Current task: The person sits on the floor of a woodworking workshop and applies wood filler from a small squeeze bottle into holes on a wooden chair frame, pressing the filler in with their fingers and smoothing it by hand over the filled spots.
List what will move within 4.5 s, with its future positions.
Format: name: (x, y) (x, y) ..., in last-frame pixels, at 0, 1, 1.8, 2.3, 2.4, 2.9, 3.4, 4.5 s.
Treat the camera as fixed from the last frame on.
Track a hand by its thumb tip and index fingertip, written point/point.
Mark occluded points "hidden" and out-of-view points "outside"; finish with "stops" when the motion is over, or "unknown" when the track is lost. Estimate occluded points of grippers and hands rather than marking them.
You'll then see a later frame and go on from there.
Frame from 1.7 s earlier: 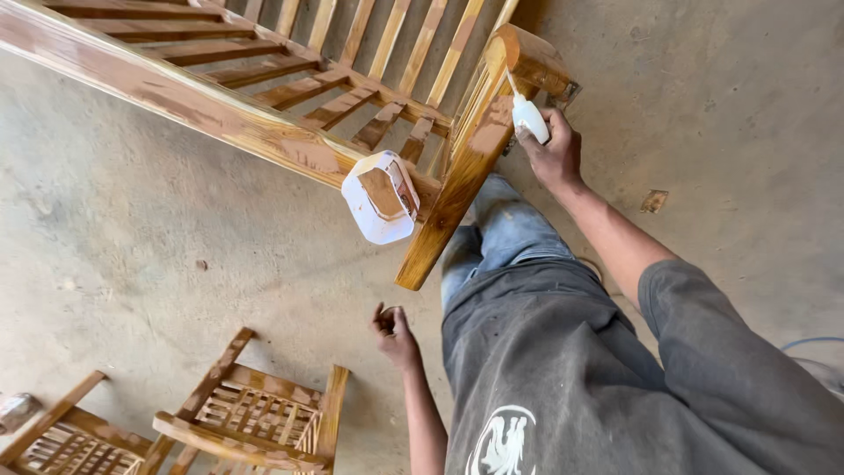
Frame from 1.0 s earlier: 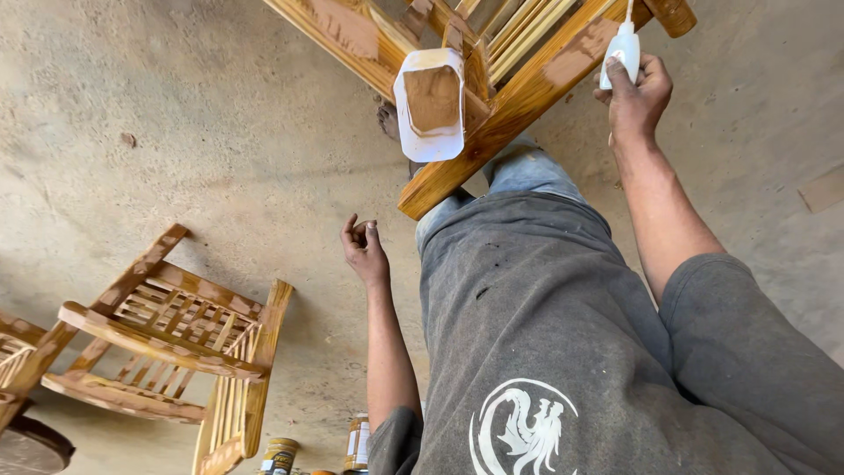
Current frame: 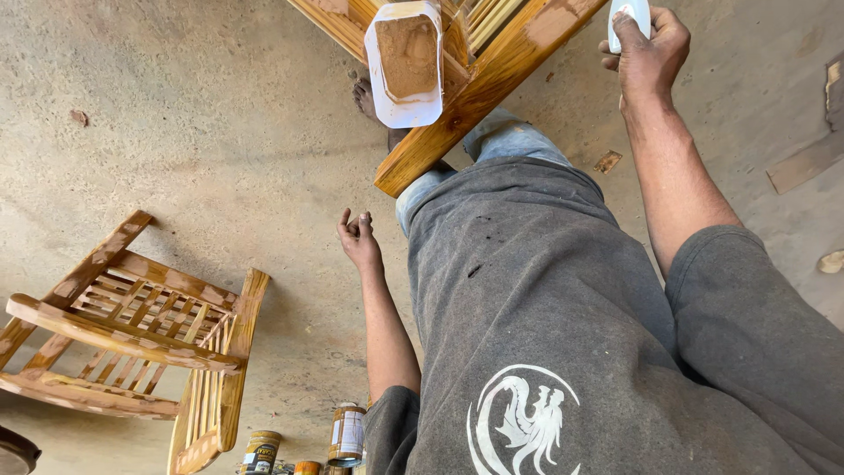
small white squeeze bottle: (629, 20) (627, 45) (580, 88) (449, 165) (434, 177) (352, 176) (325, 173) (351, 200)
left hand: (363, 209)/(346, 204) (366, 207)/(348, 201) (360, 201)/(344, 192) (455, 185)/(436, 158) (435, 188)/(419, 167) (360, 188)/(340, 176) (331, 184)/(312, 170) (357, 211)/(339, 199)
right hand: (624, 17)/(629, 14) (621, 32)/(620, 38) (573, 99)/(584, 81) (464, 184)/(448, 154) (451, 180)/(431, 157) (388, 46)/(385, 25) (424, 79)/(430, 74) (525, 29)/outside

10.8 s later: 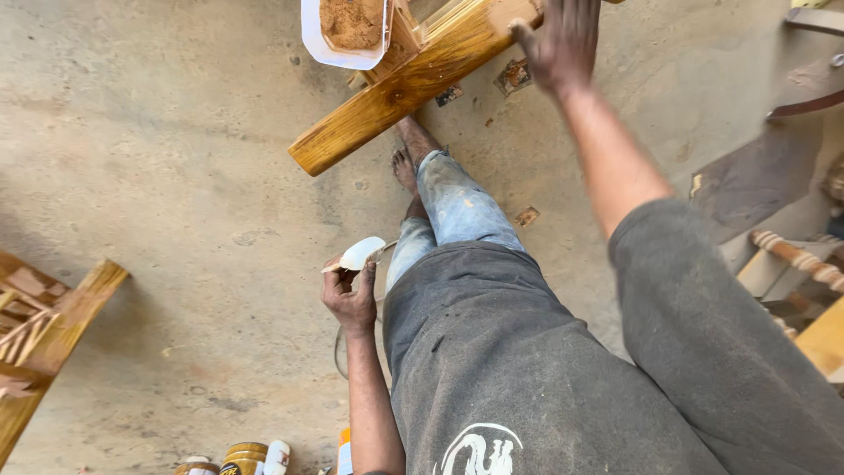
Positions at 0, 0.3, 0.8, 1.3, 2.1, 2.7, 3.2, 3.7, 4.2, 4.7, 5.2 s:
small white squeeze bottle: (361, 252) (359, 245) (356, 223) (373, 202) (336, 192) (306, 173) (294, 179) (293, 176) (286, 171) (271, 173) (281, 173)
left hand: (369, 263)/(349, 254) (367, 252)/(348, 246) (367, 229)/(346, 223) (383, 211)/(358, 204) (346, 203)/(322, 191) (315, 186)/(287, 168) (304, 194)/(276, 174) (303, 190)/(274, 171) (294, 186)/(268, 165) (277, 190)/(255, 168) (287, 190)/(264, 167)

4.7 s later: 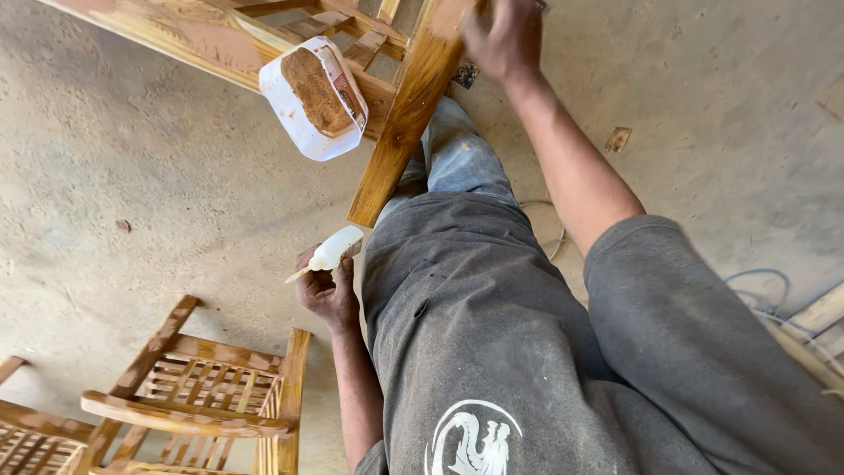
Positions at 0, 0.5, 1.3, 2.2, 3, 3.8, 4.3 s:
small white squeeze bottle: (335, 247) (342, 244) (341, 240) (449, 211) outside outside outside
left hand: (345, 258)/(324, 249) (352, 254)/(328, 245) (352, 252)/(325, 242) (450, 227)/(434, 204) (542, 7)/outside outside outside
right hand: (462, 32)/(470, 21) (438, 28)/outside unknown

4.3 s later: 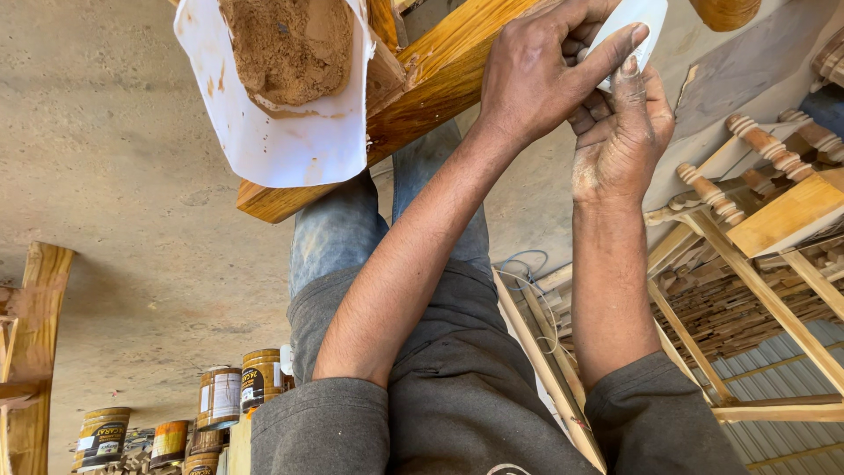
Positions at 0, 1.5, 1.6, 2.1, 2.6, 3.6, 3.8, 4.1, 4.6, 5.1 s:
small white squeeze bottle: (629, 33) (625, 43) (624, 45) (624, 50) (622, 54) (620, 55) (623, 55) (621, 57) stops
left hand: (638, 42)/(619, 7) (637, 50)/(597, 38) (637, 49)/(598, 35) (635, 53)/(598, 31) (631, 58)/(596, 30) (630, 61)/(604, 30) (633, 61)/(604, 33) (631, 62)/(602, 32) (629, 63)/(605, 35) (627, 64)/(608, 37)
right hand: (637, 67)/(614, 56) (632, 77)/(615, 53) (633, 77)/(615, 53) (632, 82)/(614, 55) (629, 85)/(612, 57) (627, 89)/(614, 58) stops

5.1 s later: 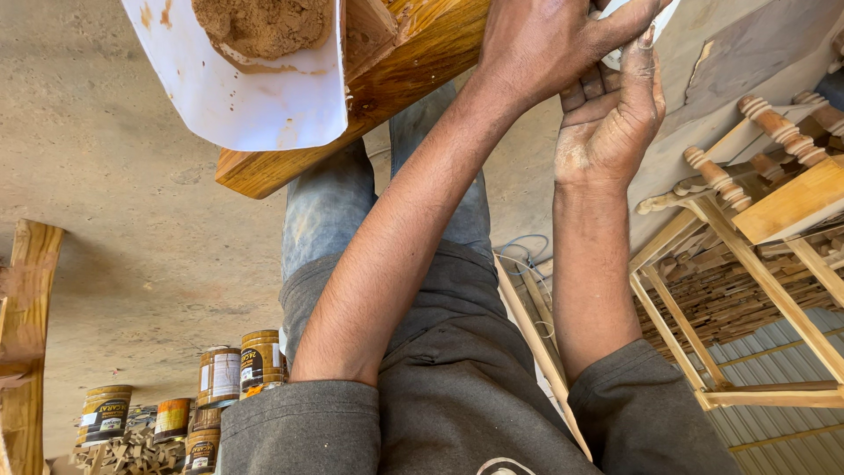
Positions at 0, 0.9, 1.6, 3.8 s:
small white squeeze bottle: (640, 16) (642, 19) (640, 22) (627, 35)
left hand: (651, 20)/outside (654, 21)/(625, 3) (653, 19)/(626, 4) (642, 24)/(616, 20)
right hand: (647, 49)/(630, 19) (646, 54)/(630, 20) (647, 58)/(626, 28) (639, 64)/(610, 35)

